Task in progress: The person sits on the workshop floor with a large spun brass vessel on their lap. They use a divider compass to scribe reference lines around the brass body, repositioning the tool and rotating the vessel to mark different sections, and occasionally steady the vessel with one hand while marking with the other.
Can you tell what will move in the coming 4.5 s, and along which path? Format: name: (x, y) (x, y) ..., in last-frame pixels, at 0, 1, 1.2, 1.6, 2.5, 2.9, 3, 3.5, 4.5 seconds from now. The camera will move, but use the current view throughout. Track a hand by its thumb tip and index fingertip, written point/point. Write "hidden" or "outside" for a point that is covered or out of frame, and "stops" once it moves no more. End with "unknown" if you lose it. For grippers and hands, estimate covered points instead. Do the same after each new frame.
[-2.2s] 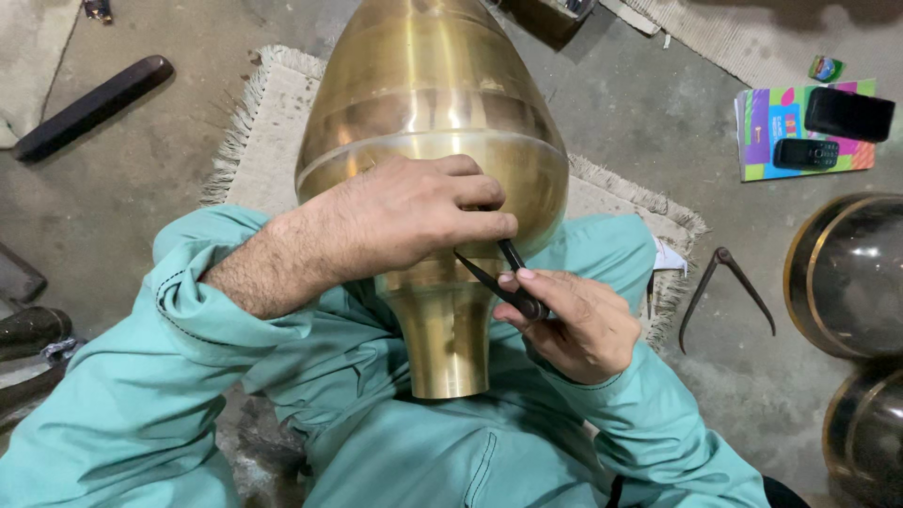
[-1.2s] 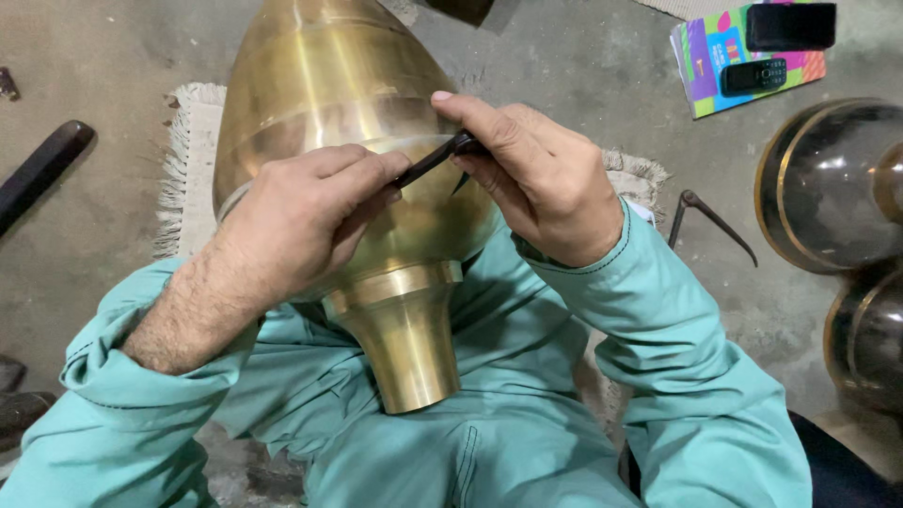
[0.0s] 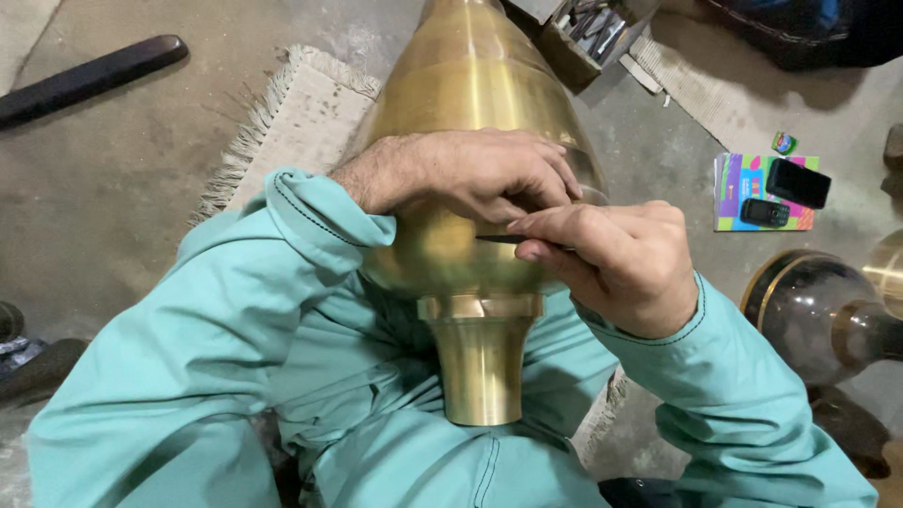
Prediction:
large brass vessel: (477, 176) (476, 178) (475, 176) (478, 174) (484, 175) (494, 178) (494, 177) (512, 183) (570, 210)
black straight-legged divider compass: (529, 237) (657, 217) (680, 181) (650, 160) (632, 177) (629, 182) (622, 186) (631, 197) (661, 281)
left hand: (533, 237)/(557, 225) (355, 51)/(366, 38) (376, 70)/(395, 85) (401, 76)/(445, 97) (360, 115)/(392, 115) (376, 102)/(423, 107) (381, 105)/(424, 106) (390, 130)/(387, 112) (607, 296)/(638, 263)
right hand: (524, 250)/(531, 229) (707, 194)/(687, 205) (698, 180)/(676, 179) (665, 143)/(648, 151) (646, 155)/(632, 158) (642, 161)/(621, 165) (631, 165)/(612, 170) (646, 174)/(631, 174) (654, 283)/(704, 261)

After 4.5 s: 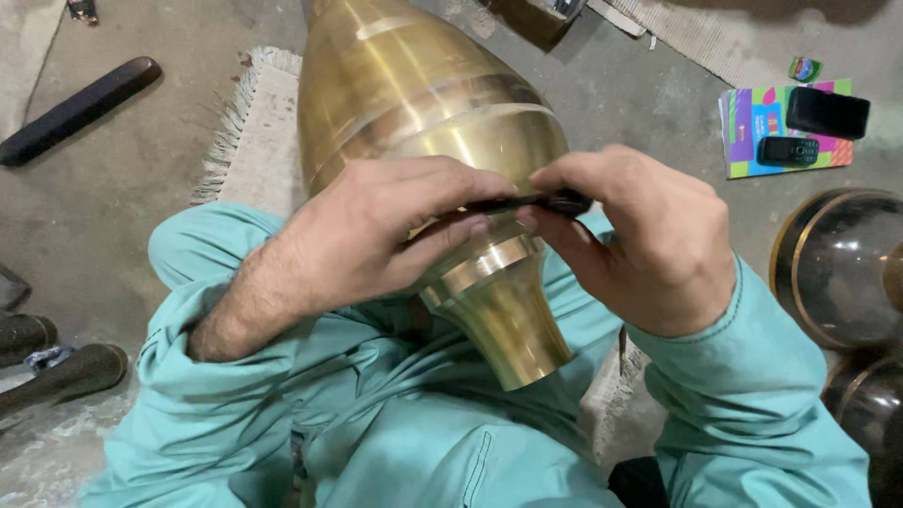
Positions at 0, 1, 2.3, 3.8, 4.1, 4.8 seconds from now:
black straight-legged divider compass: (529, 203) (464, 148) (514, 246) (502, 260) (498, 261) (464, 156)
left hand: (481, 230)/(502, 187) (436, 191)/(449, 150) (437, 232)/(482, 201) (426, 231)/(483, 211) (426, 234)/(482, 210) (432, 192)/(444, 162)
right hand: (530, 209)/(555, 169) (493, 142)/(478, 103) (517, 269)/(527, 217) (505, 278)/(519, 243) (505, 280)/(517, 244) (524, 163)/(466, 87)

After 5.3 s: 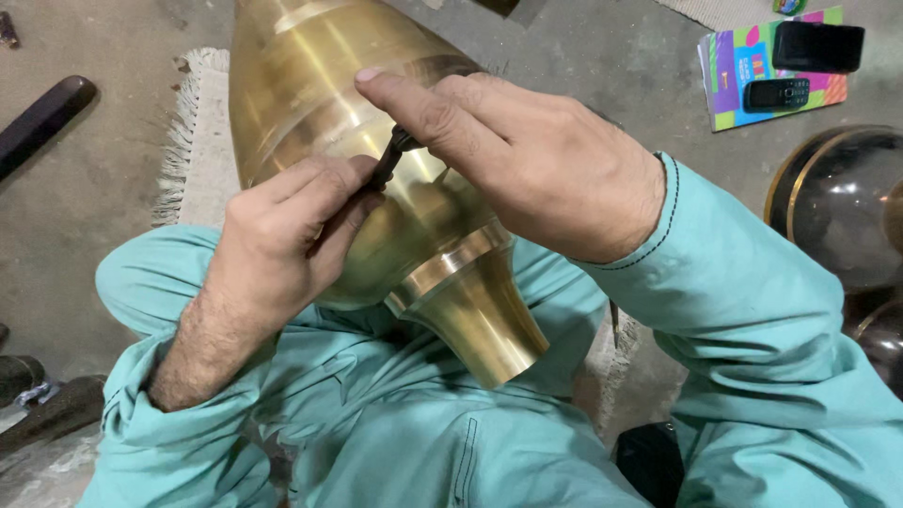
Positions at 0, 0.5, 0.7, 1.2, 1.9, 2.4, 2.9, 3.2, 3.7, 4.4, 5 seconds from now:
large brass vessel: (370, 134) (374, 129) (370, 128) (372, 129) (382, 127) (382, 124) (377, 128) (366, 137) (340, 144) (331, 148) (290, 152)
black straight-legged divider compass: (389, 158) (387, 154) (393, 157) (383, 167) (392, 165) (399, 160) (391, 168) (447, 219) (452, 262) (446, 262) (350, 176)
left hand: (371, 202)/(370, 169) (369, 201)/(368, 167) (372, 203)/(372, 171) (365, 207)/(367, 178) (372, 206)/(375, 177) (379, 202)/(379, 173) (374, 206)/(373, 178) (375, 231)/(400, 190) (376, 241)/(413, 210) (369, 234)/(407, 209) (354, 210)/(359, 179)
right hand: (460, 152)/(382, 86) (449, 152)/(379, 84) (454, 154)/(377, 90) (447, 165)/(382, 109) (440, 206)/(390, 99) (466, 151)/(395, 91) (466, 161)/(384, 100) (469, 250)/(432, 188) (476, 279)/(464, 239) (461, 281)/(437, 229) (357, 221)/(266, 115)

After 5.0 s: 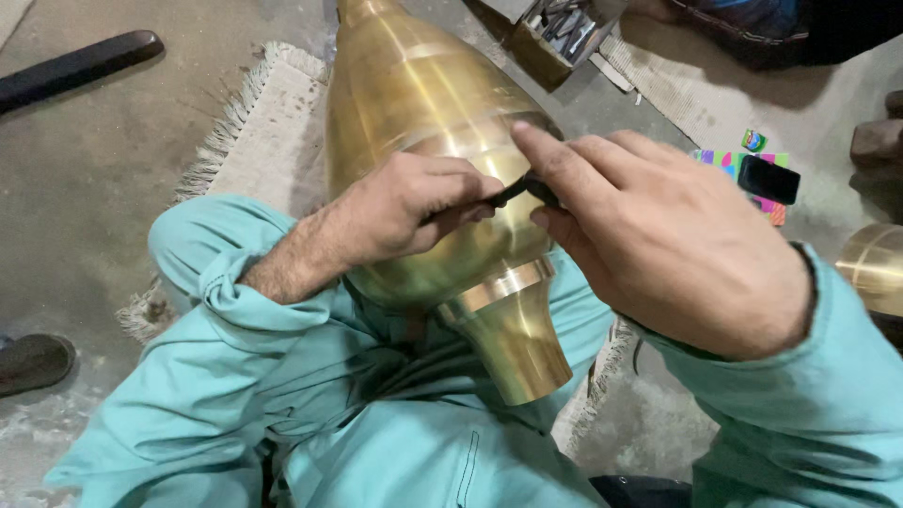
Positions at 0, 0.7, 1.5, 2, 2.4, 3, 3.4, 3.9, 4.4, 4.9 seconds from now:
large brass vessel: (444, 158) (431, 144) (413, 161) (378, 153) (384, 155) (414, 166) (450, 159) (449, 157) (460, 152) (476, 152)
black straight-legged divider compass: (519, 189) (492, 183) (463, 177) (440, 143) (405, 198) (497, 259) (517, 253) (517, 267) (531, 250) (539, 272)
left hand: (480, 218)/(498, 193) (465, 228)/(488, 196) (379, 96)/(387, 78) (364, 108)/(374, 92) (363, 108)/(373, 92) (444, 154)/(440, 135) (488, 242)/(516, 241) (488, 238)/(511, 237) (483, 227)/(519, 222) (477, 225)/(521, 222)
right hand: (545, 223)/(523, 130) (363, 248)/(329, 87) (483, 213)/(492, 192) (442, 146)/(464, 162) (436, 238)/(423, 197) (527, 316)/(468, 271) (553, 316)/(537, 280) (538, 323)/(495, 279) (574, 312)/(562, 288) (525, 293)/(553, 243)

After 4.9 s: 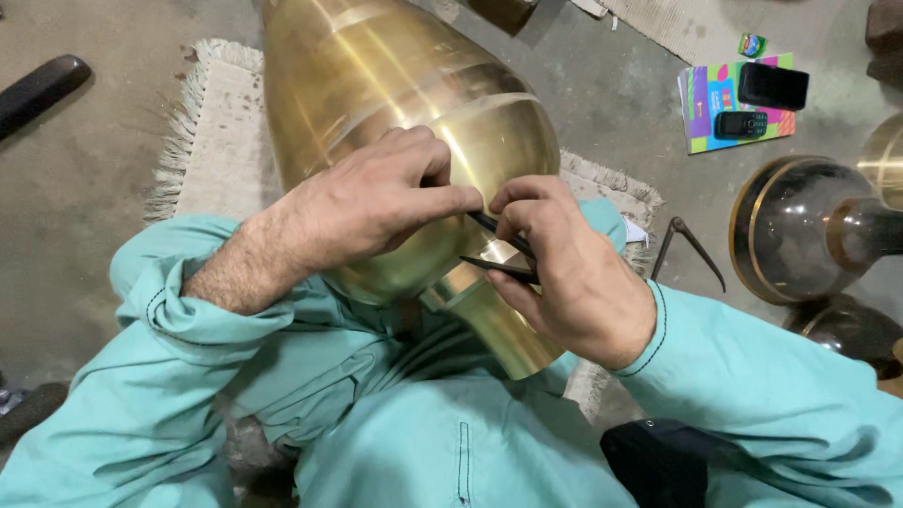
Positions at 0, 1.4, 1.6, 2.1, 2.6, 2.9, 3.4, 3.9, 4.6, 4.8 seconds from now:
large brass vessel: (412, 130) (417, 110) (409, 108) (415, 123) (428, 113) (411, 108) (411, 120) (396, 135) (378, 135) (383, 137)
black straight-legged divider compass: (505, 251) (462, 160) (458, 166) (505, 187) (524, 196) (453, 146) hidden hidden (457, 138) (507, 160)
left hand: (432, 210)/(476, 200) (434, 199)/(445, 166) (418, 183)/(428, 145) (460, 217)/(481, 173) (459, 225)/(494, 176) (438, 184)/(442, 141) (407, 220)/(391, 215) (443, 220)/(431, 214) (447, 197)/(437, 157) (450, 216)/(461, 174)
right hand: (496, 275)/(510, 220) (472, 179)/(473, 130) (470, 172)/(489, 125) (522, 229)/(516, 173) (537, 218)/(542, 178) (491, 134)/(477, 92) (343, 211)/(330, 171) (446, 213)/(399, 181) (493, 124)/(467, 102) (549, 165)/(530, 142)

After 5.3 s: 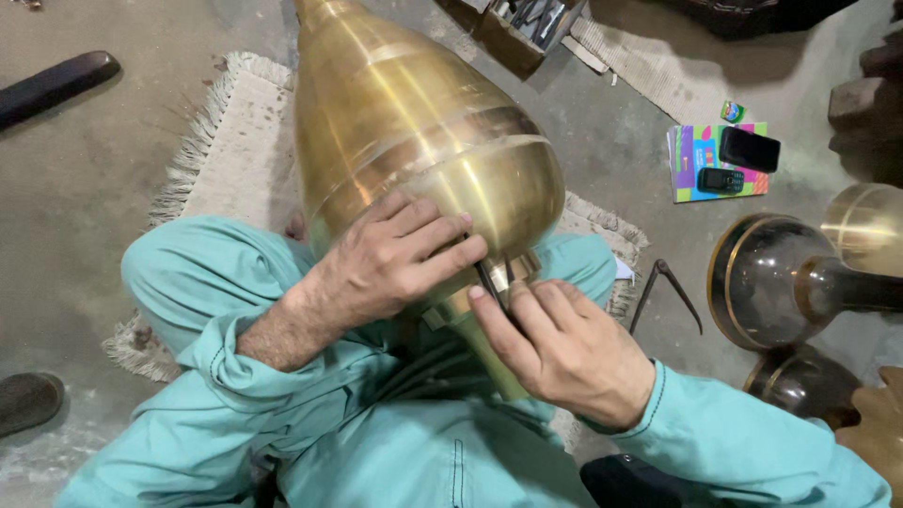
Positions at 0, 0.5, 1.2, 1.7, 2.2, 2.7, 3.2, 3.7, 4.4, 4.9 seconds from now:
large brass vessel: (426, 158) (414, 161) (404, 161) (405, 157) (396, 166) (426, 171) (445, 165) (457, 158) (439, 162) (513, 147)
black straight-legged divider compass: (494, 286) (453, 289) (463, 260) (514, 199) (559, 145) (598, 98) (597, 97) (592, 112) (660, 133) (650, 133)
left hand: (446, 269)/(478, 239) (429, 256)/(466, 235) (433, 247)/(465, 236) (417, 221)/(444, 207) (395, 150)/(466, 131) (276, 67)/(296, 67) (311, 52)/(353, 55) (328, 53)/(370, 52) (336, 115)/(322, 78) (596, 138)/(610, 96)
right hand: (511, 336)/(480, 285) (419, 344)/(431, 301) (479, 346)/(489, 307) (415, 268)/(392, 235) (413, 175)/(435, 141) (614, 88)/(600, 102) (604, 79)/(596, 90) (593, 94)/(584, 103) (668, 157)/(653, 150) (662, 143)/(681, 99)

